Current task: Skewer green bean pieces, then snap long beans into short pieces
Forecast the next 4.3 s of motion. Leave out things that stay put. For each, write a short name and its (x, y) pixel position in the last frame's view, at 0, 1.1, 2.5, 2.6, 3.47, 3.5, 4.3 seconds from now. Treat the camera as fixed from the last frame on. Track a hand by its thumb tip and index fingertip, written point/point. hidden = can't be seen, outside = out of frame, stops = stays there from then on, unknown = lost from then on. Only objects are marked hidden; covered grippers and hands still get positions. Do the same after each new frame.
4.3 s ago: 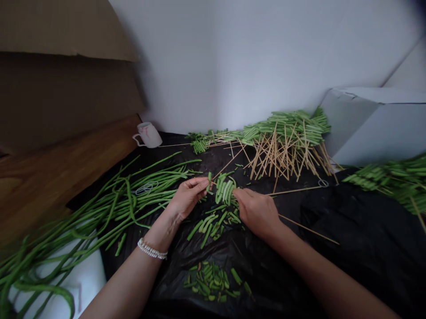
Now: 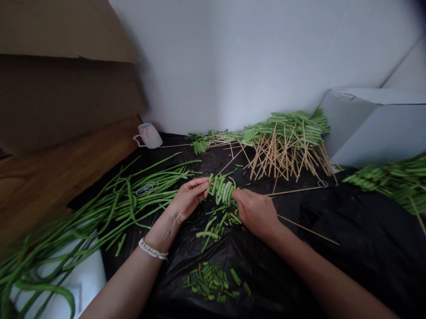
short green bean piece: (210, 183) (213, 185) (219, 176) (219, 176) hidden hidden hidden
short green bean piece: hidden hidden hidden (212, 221) (207, 184) stops
left hand: (211, 185)/(210, 180) (214, 186)/(212, 183) (212, 227)/(209, 228) (212, 224)/(210, 225) (209, 186)/(209, 183) (210, 186)/(210, 183) (210, 185)/(211, 186)
right hand: (238, 198)/(235, 201) (238, 198)/(234, 202) (244, 191)/(238, 191) (244, 191)/(238, 191) (237, 197)/(235, 201) stops

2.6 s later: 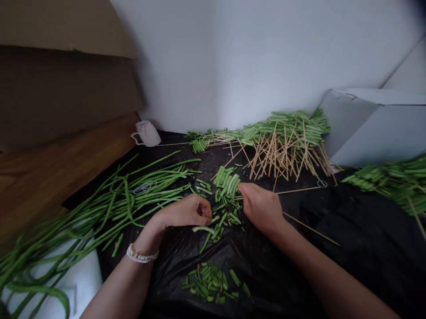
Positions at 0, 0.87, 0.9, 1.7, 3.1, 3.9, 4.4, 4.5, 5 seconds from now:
bamboo skewer loaded with green bean pieces: (234, 186) (230, 192) (230, 192) (229, 194) (224, 188) (222, 192) (224, 187) stops
short green bean piece: (212, 221) (206, 183) (206, 183) (207, 185) (203, 180) (202, 185) hidden hidden hidden
left hand: (212, 224)/(209, 225) (209, 185)/(209, 182) (209, 186)/(209, 182) (210, 184)/(211, 185) (208, 182)/(206, 179) (205, 188)/(201, 185) (202, 179)/(200, 176) (207, 184)/(204, 176) (221, 202)/(223, 186)
right hand: (244, 191)/(237, 191) (237, 197)/(234, 201) (237, 197)/(234, 201) (236, 198)/(233, 202) (236, 197)/(234, 200) (240, 204)/(233, 202) (241, 195)/(234, 195) (242, 193)/(234, 193) (238, 193)/(229, 189)

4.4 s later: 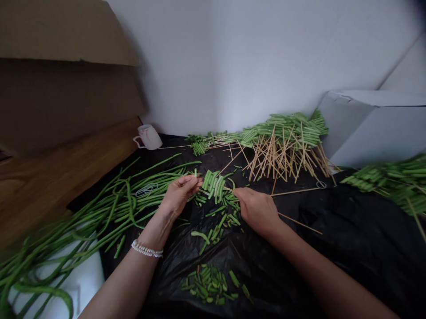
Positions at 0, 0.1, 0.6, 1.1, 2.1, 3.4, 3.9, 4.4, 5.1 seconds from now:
bamboo skewer loaded with green bean pieces: (224, 188) (224, 186) (221, 186) (197, 174) (295, 146) hidden hidden hidden hidden
thin bamboo skewer: (290, 192) (290, 192) (290, 192) (290, 192) (290, 192) (290, 192) (265, 199) (254, 188) (258, 200)
short green bean piece: hidden hidden hidden hidden hidden hidden hidden (212, 202) (206, 182)
left hand: (202, 180)/(200, 177) (207, 185)/(205, 178) (221, 203)/(223, 187) (187, 174)/(187, 169) (200, 180)/(202, 172) (206, 184)/(207, 179) (220, 196)/(215, 199) (217, 205)/(220, 203) (207, 186)/(207, 181)
right hand: (241, 196)/(234, 196) (241, 194)/(233, 194) (237, 194)/(229, 190) (246, 187)/(239, 182) (291, 151)/(289, 153) (268, 170)/(264, 172) (262, 196)/(260, 201) (245, 187)/(242, 191) (242, 195)/(231, 189)

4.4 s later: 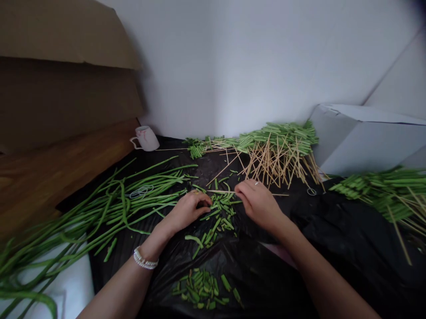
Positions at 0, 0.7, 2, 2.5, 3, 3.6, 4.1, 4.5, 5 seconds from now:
thin bamboo skewer: (248, 193) (250, 205) (253, 207) (252, 210) (252, 212) (256, 206) (262, 205) (263, 203) (263, 200)
short green bean piece: (207, 206) (202, 186) (204, 189) (205, 190) (207, 189) (225, 188) (229, 187) stops
left hand: (212, 209)/(215, 207) (203, 190)/(203, 185) (205, 191)/(205, 187) (207, 192)/(207, 189) (209, 191)/(210, 192) (217, 194)/(217, 192) (208, 211)/(214, 210) (216, 192)/(220, 192) (214, 192)/(220, 190)
right hand: (240, 192)/(236, 196) (237, 200)/(226, 194) (237, 202)/(227, 196) (235, 205)/(227, 204) (236, 205)/(228, 203) (239, 198)/(232, 195) (243, 196)/(237, 192) stops

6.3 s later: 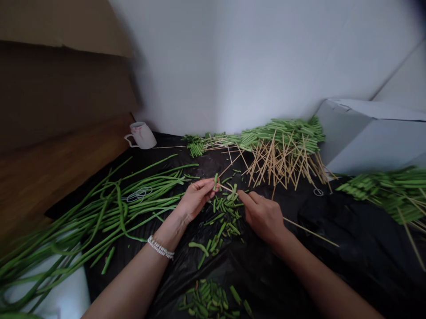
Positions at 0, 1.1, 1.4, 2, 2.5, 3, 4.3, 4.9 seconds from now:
short green bean piece: (216, 182) (218, 182) (218, 183) (220, 183) (221, 185) (233, 187) (235, 186) (233, 189)
short green bean piece: hidden hidden hidden hidden hidden hidden (215, 186) (223, 183)
left hand: (218, 183)/(219, 181) (219, 184)/(219, 182) (219, 185)/(218, 182) (221, 186)/(220, 184) (224, 188)/(223, 187) (225, 189)/(227, 188) (212, 188)/(216, 187) (223, 185)/(223, 183)

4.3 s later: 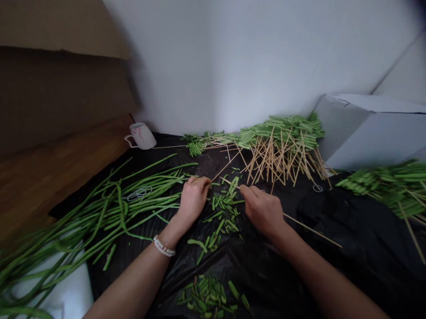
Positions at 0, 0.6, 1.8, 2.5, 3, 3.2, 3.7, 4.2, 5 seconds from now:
thin bamboo skewer: (268, 204) (267, 205) (266, 207) (264, 208) (264, 209) (264, 209) (264, 208) (276, 198) (274, 201)
short green bean piece: (235, 184) (233, 188) (232, 189) (231, 190) (231, 190) (232, 190) (237, 183) (243, 177) (240, 183)
short green bean piece: (232, 183) (230, 186) (230, 188) (229, 189) (229, 189) (229, 189) (235, 183) (241, 176) (237, 182)
short green bean piece: (213, 184) (220, 181) (217, 181) (219, 182) (220, 182) (221, 182) (225, 185) (238, 175) (235, 181)
left hand: (210, 186)/(214, 185) (220, 182)/(220, 180) (219, 184)/(218, 181) (219, 186)/(219, 184) (221, 187)/(219, 185) (221, 188)/(220, 186) (226, 190)/(224, 189) (232, 200)/(239, 189) (227, 197)/(229, 188)
right hand: (248, 195)/(240, 189) (247, 196)/(237, 190) (246, 198)/(237, 193) (246, 198)/(236, 196) (245, 199)/(236, 195) (245, 199)/(235, 195) (244, 198)/(235, 194) (255, 187)/(248, 181) (252, 193)/(246, 188)

